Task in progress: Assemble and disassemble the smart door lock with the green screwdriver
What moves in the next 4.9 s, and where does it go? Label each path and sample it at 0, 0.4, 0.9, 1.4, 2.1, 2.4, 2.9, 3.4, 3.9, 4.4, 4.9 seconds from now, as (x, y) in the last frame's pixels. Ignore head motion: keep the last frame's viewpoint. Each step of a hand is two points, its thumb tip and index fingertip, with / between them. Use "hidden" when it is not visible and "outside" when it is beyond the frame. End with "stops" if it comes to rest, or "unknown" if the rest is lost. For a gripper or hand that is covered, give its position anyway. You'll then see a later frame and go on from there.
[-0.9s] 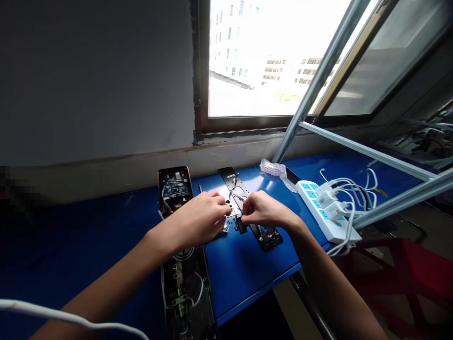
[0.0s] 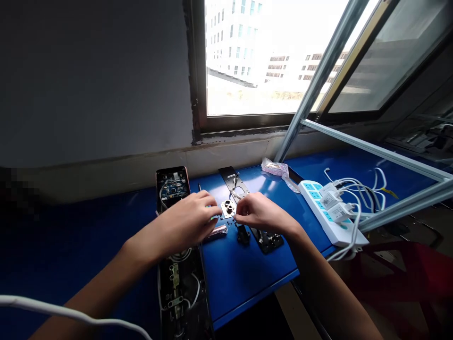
left hand: (216, 223)/(221, 223) (161, 200)/(169, 198) (160, 204)/(169, 206) (160, 206)/(169, 207) (160, 205)/(168, 206) (160, 206)/(169, 207) (166, 185)/(177, 178) (199, 205)/(204, 206) (201, 206)/(206, 208) (192, 202)/(198, 202) (161, 192)/(168, 186)
right hand: (238, 219)/(242, 225) (182, 205)/(183, 210) (178, 209)/(176, 215) (177, 210)/(177, 215) (178, 211)/(175, 215) (177, 211)/(176, 218) (185, 201)/(183, 199) (209, 207)/(210, 202) (210, 209)/(210, 203) (203, 207)/(204, 202) (194, 212)/(198, 206)

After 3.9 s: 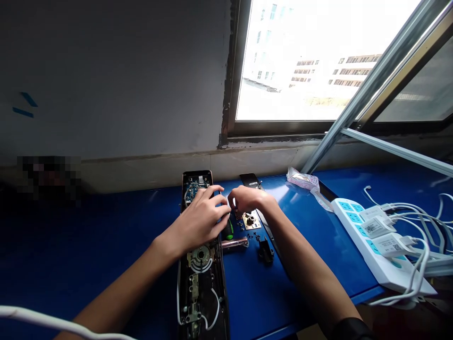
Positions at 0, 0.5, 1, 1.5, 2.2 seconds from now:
green and black screwdriver: (229, 227) (229, 227) (224, 221) (230, 183) (219, 166)
left hand: (227, 214)/(231, 216) (220, 209)/(226, 210) (191, 194)/(197, 189) (213, 199)/(207, 171) (221, 220)/(212, 177)
right hand: (232, 216)/(231, 210) (227, 214)/(226, 208) (217, 217)/(220, 212) (236, 183)/(238, 179) (236, 154)/(240, 132)

